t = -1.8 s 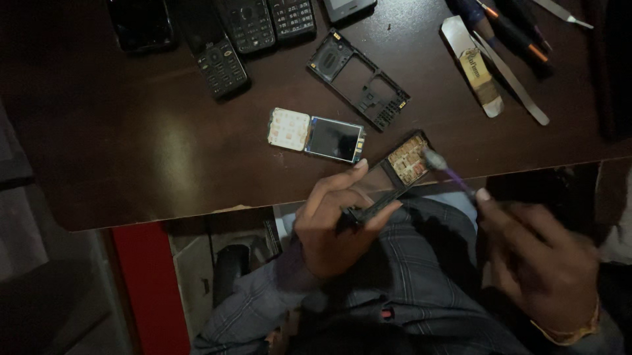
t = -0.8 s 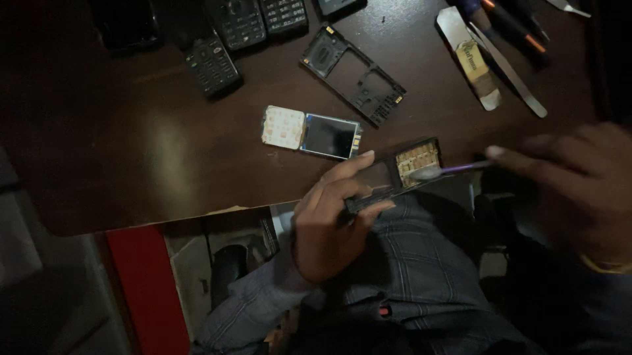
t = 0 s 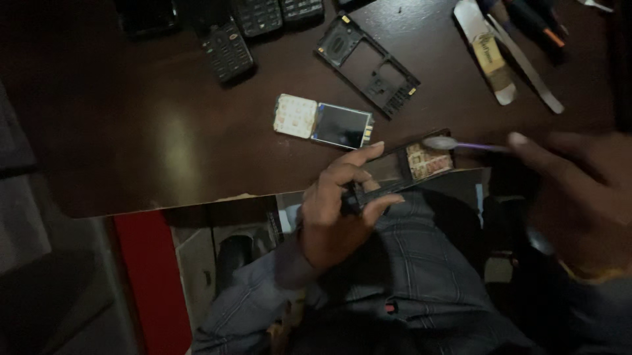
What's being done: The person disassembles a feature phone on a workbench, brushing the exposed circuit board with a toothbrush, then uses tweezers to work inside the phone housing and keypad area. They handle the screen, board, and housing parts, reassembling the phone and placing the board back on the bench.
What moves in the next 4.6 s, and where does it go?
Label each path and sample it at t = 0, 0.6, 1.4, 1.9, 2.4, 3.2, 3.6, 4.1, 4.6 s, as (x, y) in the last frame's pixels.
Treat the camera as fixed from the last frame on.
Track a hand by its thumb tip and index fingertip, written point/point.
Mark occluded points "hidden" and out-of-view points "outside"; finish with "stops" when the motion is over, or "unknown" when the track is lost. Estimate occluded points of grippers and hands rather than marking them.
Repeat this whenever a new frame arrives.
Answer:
black phone front housing with keypad: (401, 169) (401, 171) (403, 173) (421, 199) (377, 201) (398, 175) (405, 177) (411, 183) (410, 186)
purple toothbrush: (488, 148) (412, 205) (425, 216) (502, 153) (443, 106) (448, 104) stops
metal tweezers: (525, 65) (525, 65) (525, 65) (525, 65) (525, 65) (601, 43) (596, 52) (524, 145) (494, 189)
left hand: (395, 200)/(362, 176) (397, 206)/(352, 163) (401, 204)/(353, 162) (402, 232)/(360, 180) (360, 213)/(356, 146) (354, 145)/(406, 104) (358, 142)/(404, 103) (365, 150)/(407, 103) (372, 164)/(410, 108)
right hand: (537, 166)/(520, 139) (437, 237)/(434, 210) (471, 254)/(451, 220) (522, 197)/(529, 173) (499, 123)/(509, 107) (579, 95)/(584, 79) (572, 91)/(575, 68) (535, 156)/(537, 153) (477, 171)/(505, 157)

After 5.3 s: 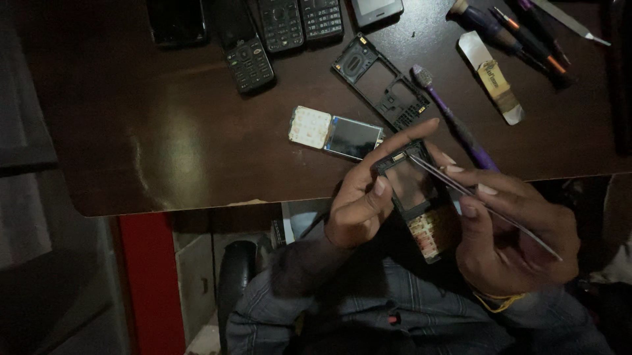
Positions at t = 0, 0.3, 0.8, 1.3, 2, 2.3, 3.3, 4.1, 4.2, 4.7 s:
metal tweezers: (486, 208) (478, 214) (473, 218) (463, 216) (464, 218) (464, 218) (447, 222) stops
right hand: (472, 192)/(495, 183) (467, 201)/(484, 189) (461, 202)/(478, 191) (456, 202)/(472, 194) (458, 202)/(476, 198) (459, 204)/(483, 197) (452, 208)/(469, 202) (450, 210)/(468, 206) (450, 211)/(467, 205) (454, 208)/(478, 201)

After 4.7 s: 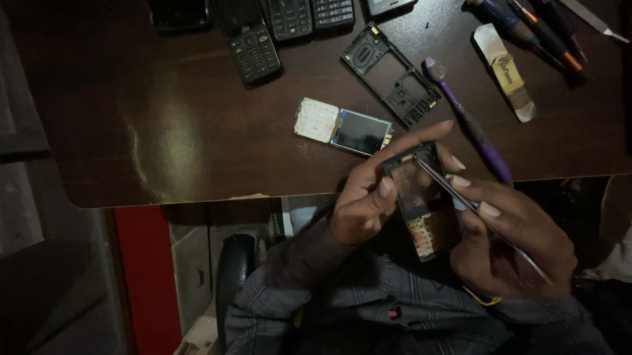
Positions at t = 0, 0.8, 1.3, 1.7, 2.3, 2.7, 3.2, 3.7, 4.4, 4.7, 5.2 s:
metal tweezers: (483, 219) (491, 215) (473, 225) (482, 225) (483, 224) (485, 223) (485, 225) (471, 230) (444, 231) (438, 232) (428, 229)
left hand: (393, 177)/(435, 135) (390, 181)/(433, 137) (393, 178)/(437, 137) (392, 179)/(437, 136) (390, 182)/(435, 142) (389, 180)/(437, 139) (390, 182)/(434, 145) (391, 184)/(437, 147) (393, 186)/(443, 146) stops
right hand: (467, 205)/(493, 198) (477, 202)/(502, 196) (450, 220)/(477, 199) (460, 216)/(489, 204) (459, 220)/(490, 205) (460, 228)/(492, 205) (457, 226)/(488, 206) (453, 234)/(468, 212) (439, 229)/(447, 226) (427, 238)/(442, 233) (423, 236)/(434, 237)

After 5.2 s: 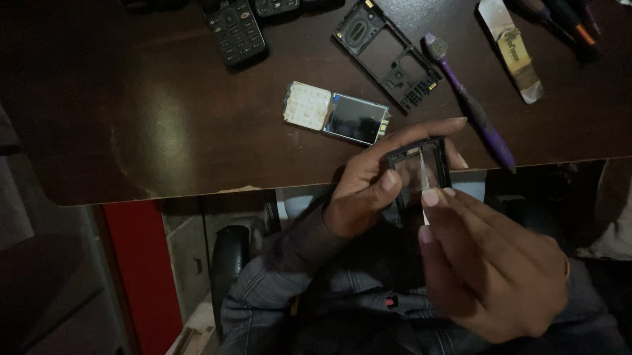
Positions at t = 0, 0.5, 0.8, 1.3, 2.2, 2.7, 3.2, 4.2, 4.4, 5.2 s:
black phone front housing with keypad: (417, 189) (416, 189) (418, 196) (420, 199) (419, 199) (419, 198) (416, 195) (416, 201) stops
metal tweezers: (427, 221) (425, 220) (465, 229) (489, 224) (475, 227) (447, 228) (430, 222) (511, 223) (511, 222) (492, 230)
right hand: (421, 229)/(433, 229) (422, 242)/(438, 230) (478, 241)/(461, 196) (473, 262)/(475, 211) (477, 251)/(467, 212) (443, 239)/(444, 225) (418, 232)/(433, 228) (497, 229)/(490, 198) (489, 222)/(500, 193) (475, 249)/(485, 215)

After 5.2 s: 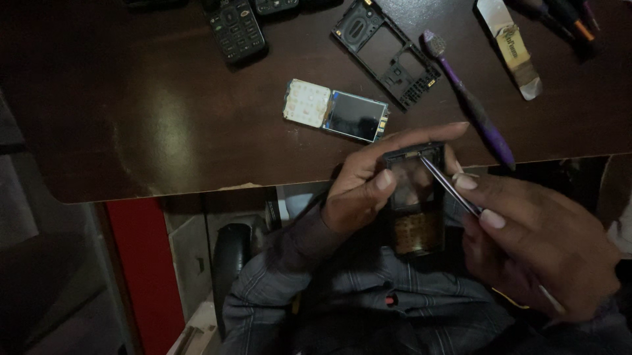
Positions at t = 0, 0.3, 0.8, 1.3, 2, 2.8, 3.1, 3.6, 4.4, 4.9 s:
metal tweezers: (489, 227) (480, 233) (443, 232) (461, 232) (468, 227) (461, 228) (460, 228) (482, 223) (474, 231) (473, 229)
right hand: (472, 246)/(481, 212) (474, 248)/(472, 213) (428, 232)/(440, 227) (465, 241)/(455, 199) (459, 234)/(458, 210) (444, 235)/(458, 214) (449, 237)/(451, 212) (464, 240)/(476, 207) (451, 237)/(469, 217) (459, 244)/(468, 216)

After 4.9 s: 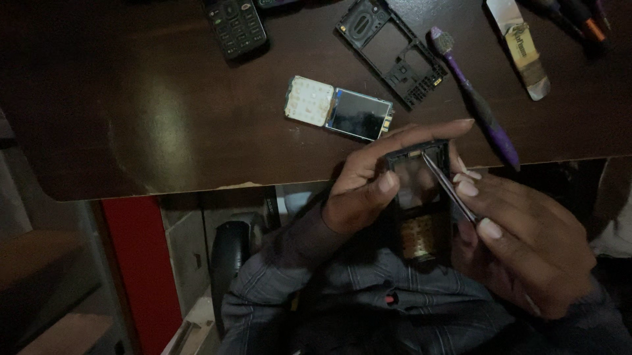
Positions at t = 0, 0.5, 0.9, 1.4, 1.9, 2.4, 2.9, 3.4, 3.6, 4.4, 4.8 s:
metal tweezers: (480, 231) (478, 231) (466, 232) (463, 233) (462, 234) (464, 235) (460, 236) (463, 234) (463, 234) (480, 231) (476, 234)
right hand: (465, 245)/(475, 217) (451, 227)/(478, 216) (461, 239)/(456, 207) (443, 230)/(461, 224) (438, 226)/(459, 223) (445, 224)/(464, 225) (443, 232)/(462, 227) (446, 225)/(471, 227) (443, 224)/(468, 224) (460, 236)/(479, 222) (468, 248)/(474, 226)

